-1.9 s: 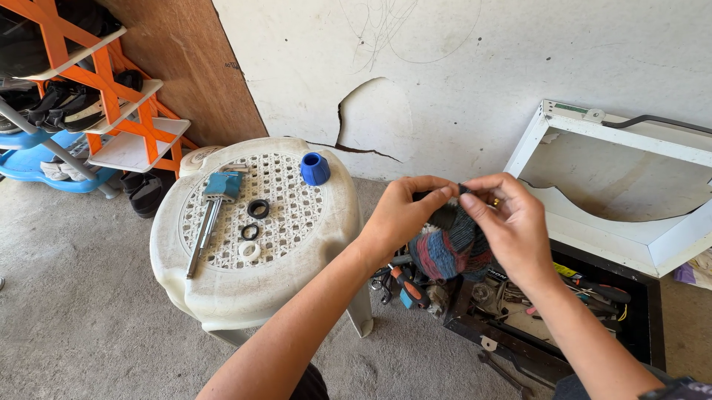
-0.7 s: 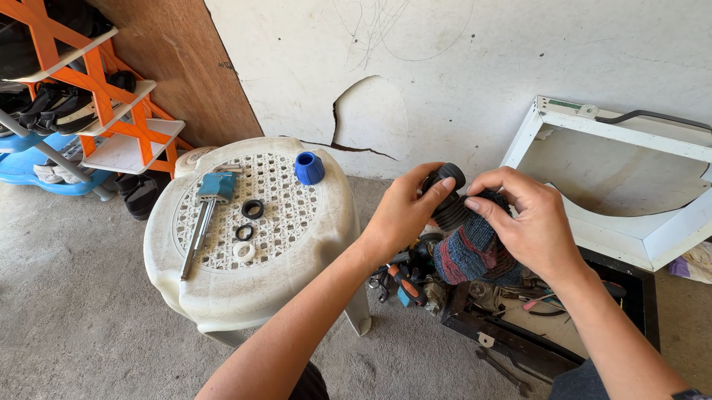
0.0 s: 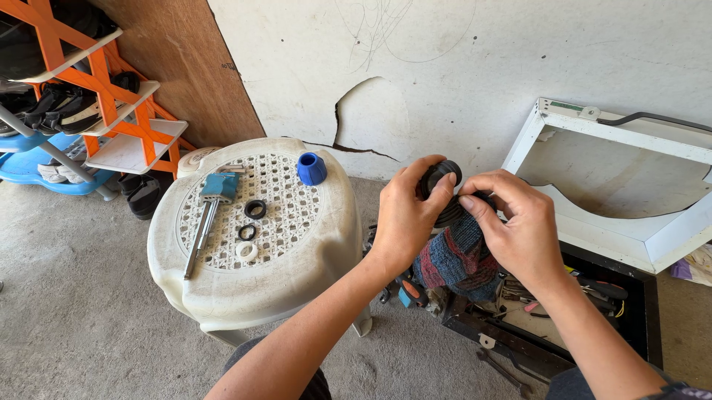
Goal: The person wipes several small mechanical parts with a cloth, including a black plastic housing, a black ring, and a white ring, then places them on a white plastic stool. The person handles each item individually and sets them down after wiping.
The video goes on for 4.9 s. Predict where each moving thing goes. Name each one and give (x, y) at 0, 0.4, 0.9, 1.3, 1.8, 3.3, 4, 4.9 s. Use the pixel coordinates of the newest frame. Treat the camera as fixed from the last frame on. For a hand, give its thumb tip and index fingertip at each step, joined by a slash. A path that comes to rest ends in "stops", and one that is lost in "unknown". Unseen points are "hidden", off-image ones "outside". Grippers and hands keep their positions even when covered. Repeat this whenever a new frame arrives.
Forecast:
striped knitted cloth: (456, 256) (453, 255) (445, 260) (454, 251) (449, 255) (458, 248) (431, 245) (412, 239)
black plastic elbow housing: (442, 189) (435, 188) (432, 190) (432, 186) (431, 186) (433, 182) (415, 168) (288, 155)
left hand: (452, 179)/(441, 162) (446, 175)/(434, 162) (413, 169)/(441, 163) (413, 168)/(428, 157) (415, 168)/(422, 158) (430, 174)/(415, 172) (416, 157)/(397, 162) (295, 163)/(278, 150)
right hand: (461, 198)/(461, 190) (450, 202)/(452, 197) (453, 202)/(453, 195) (451, 200)/(456, 197) (451, 196)/(456, 194) (459, 200)/(463, 192) (430, 204)/(433, 194) (420, 188)/(420, 182)

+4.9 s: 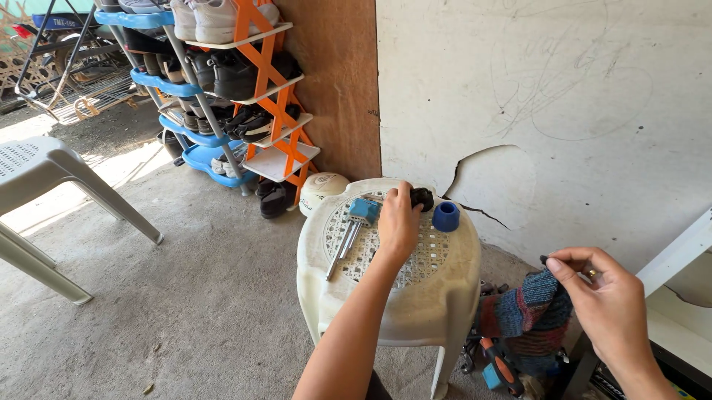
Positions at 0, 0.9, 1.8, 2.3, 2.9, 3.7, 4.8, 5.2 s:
striped knitted cloth: (531, 314) (518, 315) (497, 295) (529, 302) (552, 300) (536, 315) (614, 309) (540, 306)
thick black ring: hidden hidden hidden (546, 226) (544, 232) (587, 236) (588, 237) (570, 243)
left hand: (420, 207)/(409, 192) (420, 188)/(395, 167) (470, 238)/(472, 240) (520, 251)/(528, 236) (541, 261)/(529, 224) (566, 263)/(573, 229) (550, 230)/(566, 244) (552, 236)/(554, 251)
right hand: (551, 265)/(551, 259) (530, 262)/(532, 247) (521, 258)/(510, 252) (545, 247)/(543, 233) (590, 239)/(581, 233) (580, 241)/(565, 243) (664, 244)/(645, 249) (565, 264)/(582, 243)

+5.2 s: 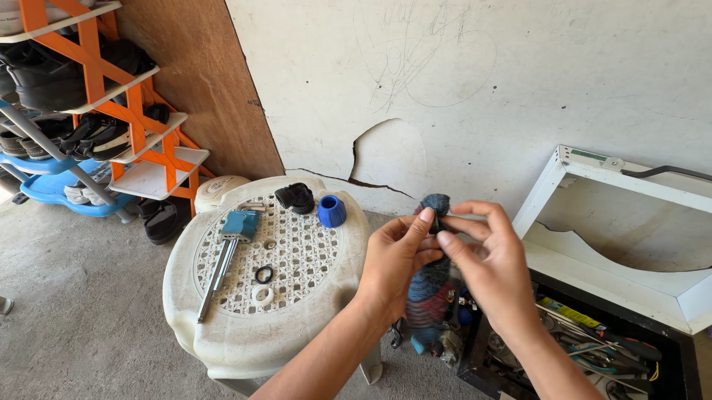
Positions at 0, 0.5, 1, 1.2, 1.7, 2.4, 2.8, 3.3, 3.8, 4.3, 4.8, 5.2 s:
striped knitted cloth: (429, 283) (451, 291) (433, 291) (445, 284) (479, 279) (496, 282) (485, 291) (477, 296) (480, 290) (451, 311) (475, 318) (465, 308)
thick black ring: (434, 222) (454, 230) (448, 226) (459, 223) (447, 216) (454, 224) (464, 229) (455, 224) (459, 226) (458, 237) (465, 237) (465, 233)
left hand: (427, 212)/(436, 224) (452, 250)/(455, 215) (447, 213)/(448, 217) (464, 233)/(456, 209) (457, 231)/(442, 200) (460, 233)/(454, 209) (463, 230)/(465, 211) (457, 224)/(459, 206) (458, 231)/(459, 213) (460, 246)/(460, 226) (463, 246)/(466, 229) (460, 240)/(466, 221)
right hand: (443, 238)/(454, 212) (469, 243)/(461, 210) (449, 255)/(460, 206) (471, 242)/(477, 203) (489, 227)/(476, 210) (504, 216)/(498, 212) (486, 230)/(481, 220) (475, 233)/(479, 226) (480, 230)/(477, 223) (465, 243)/(477, 235) (478, 238)/(497, 234) (486, 234)/(498, 235)

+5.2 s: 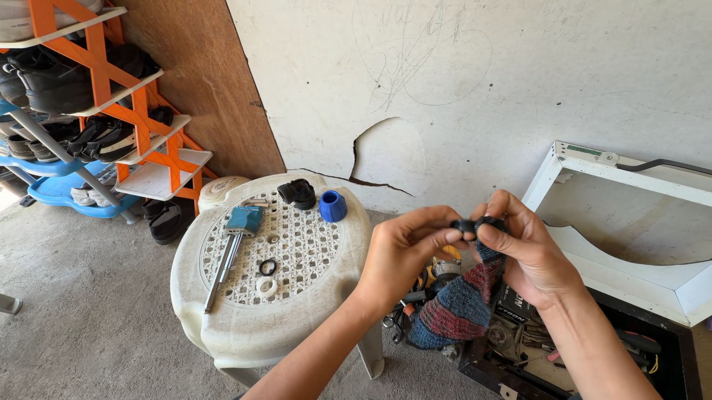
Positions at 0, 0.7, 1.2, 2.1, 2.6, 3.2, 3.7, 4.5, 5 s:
striped knitted cloth: (462, 300) (462, 303) (466, 296) (468, 295) (460, 289) (468, 294) (464, 290) (474, 279) (478, 274)
thick black ring: (463, 227) (468, 233) (470, 229) (475, 225) (473, 214) (468, 218) (481, 223) (469, 218) (455, 215)
left hand: (458, 232)/(464, 215) (459, 237)/(464, 222) (460, 234)/(464, 218) (474, 227)/(479, 206) (476, 228)/(466, 209) (455, 210)/(468, 208) (467, 222)/(477, 218) (457, 217)/(460, 223) (437, 205)/(447, 212)
right hand: (483, 228)/(495, 229) (483, 228)/(486, 224) (485, 228)/(489, 218) (492, 217)/(495, 209) (491, 216)/(492, 208) (485, 221)/(485, 210) (504, 213)/(503, 213) (502, 207)/(489, 207) (500, 224)/(496, 204)

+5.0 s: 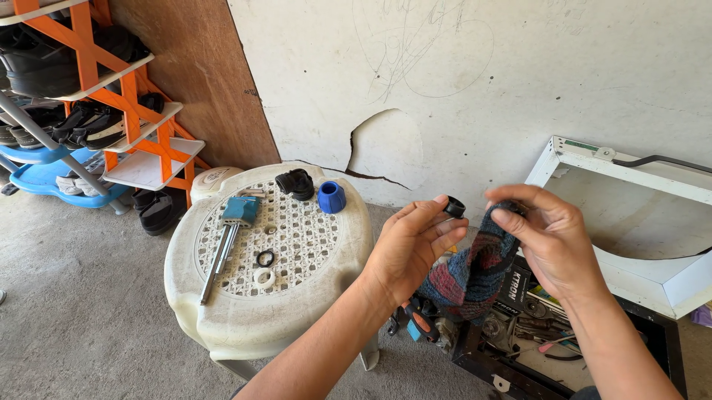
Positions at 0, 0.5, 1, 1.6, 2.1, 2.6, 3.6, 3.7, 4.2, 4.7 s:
striped knitted cloth: (476, 267) (460, 278) (461, 278) (454, 294) (439, 282) (464, 265) (443, 278) (431, 289) (423, 297) (408, 302)
thick black ring: (454, 207) (459, 216) (463, 215) (470, 221) (442, 223) (426, 226) hidden hidden hidden hidden
left hand: (436, 197)/(446, 205) (441, 200)/(449, 215) (445, 200)/(456, 211) (464, 212)/(465, 218) (439, 217)/(439, 221) (429, 232)/(427, 220) (436, 220)/(424, 206) (434, 217)/(423, 206) (431, 224)/(432, 211) (410, 204)/(412, 196)
right hand: (498, 216)/(495, 197) (471, 225)/(470, 214) (485, 219)/(485, 208) (482, 220)/(480, 209) (455, 224)/(451, 216) (470, 206)/(469, 204) (459, 215)/(433, 220) (446, 227)/(429, 219) (430, 250)/(414, 235) (433, 240)/(420, 236)

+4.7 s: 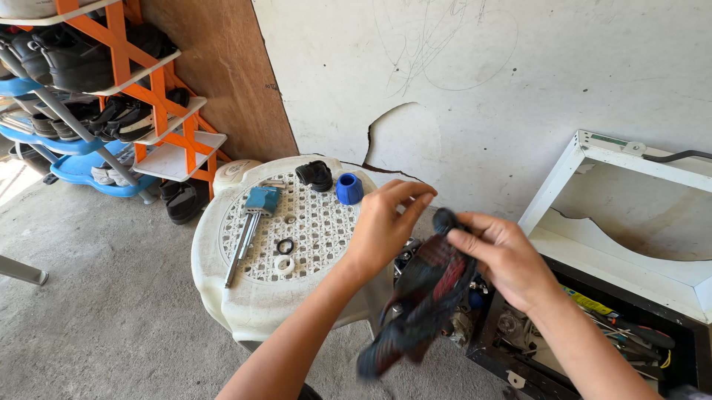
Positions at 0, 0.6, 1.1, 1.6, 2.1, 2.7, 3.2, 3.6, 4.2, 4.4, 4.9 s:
striped knitted cloth: (425, 294) (446, 290) (462, 274) (428, 282) (464, 264) (435, 277) (419, 271) (411, 268) (407, 260) (406, 272) (433, 279)
thick black ring: hidden (452, 210) (444, 219) (443, 211) (400, 202) (303, 200) (309, 205) stops
thin black ring: (285, 247) (285, 247) (285, 247) (285, 247) (285, 247) (285, 247) (285, 247) (315, 236) (369, 216) (390, 217) hidden
left hand: (430, 197)/(432, 189) (454, 226)/(454, 197) (445, 206)/(442, 224) (448, 218)/(440, 200) (405, 211)/(405, 182) (310, 209)/(304, 202) (305, 200)/(304, 189) (307, 248)/(293, 239) (377, 227)/(372, 200) (405, 229)/(407, 188) (436, 226)/(440, 196)
right hand: (452, 234)/(439, 230) (478, 222)/(453, 213) (457, 239)/(442, 222) (452, 235)/(440, 220) (470, 222)/(458, 216) (441, 222)/(430, 218) (423, 225)/(414, 220) (428, 218)/(423, 221) (433, 210)/(427, 212) (432, 210)/(422, 214) (452, 216)/(440, 217)

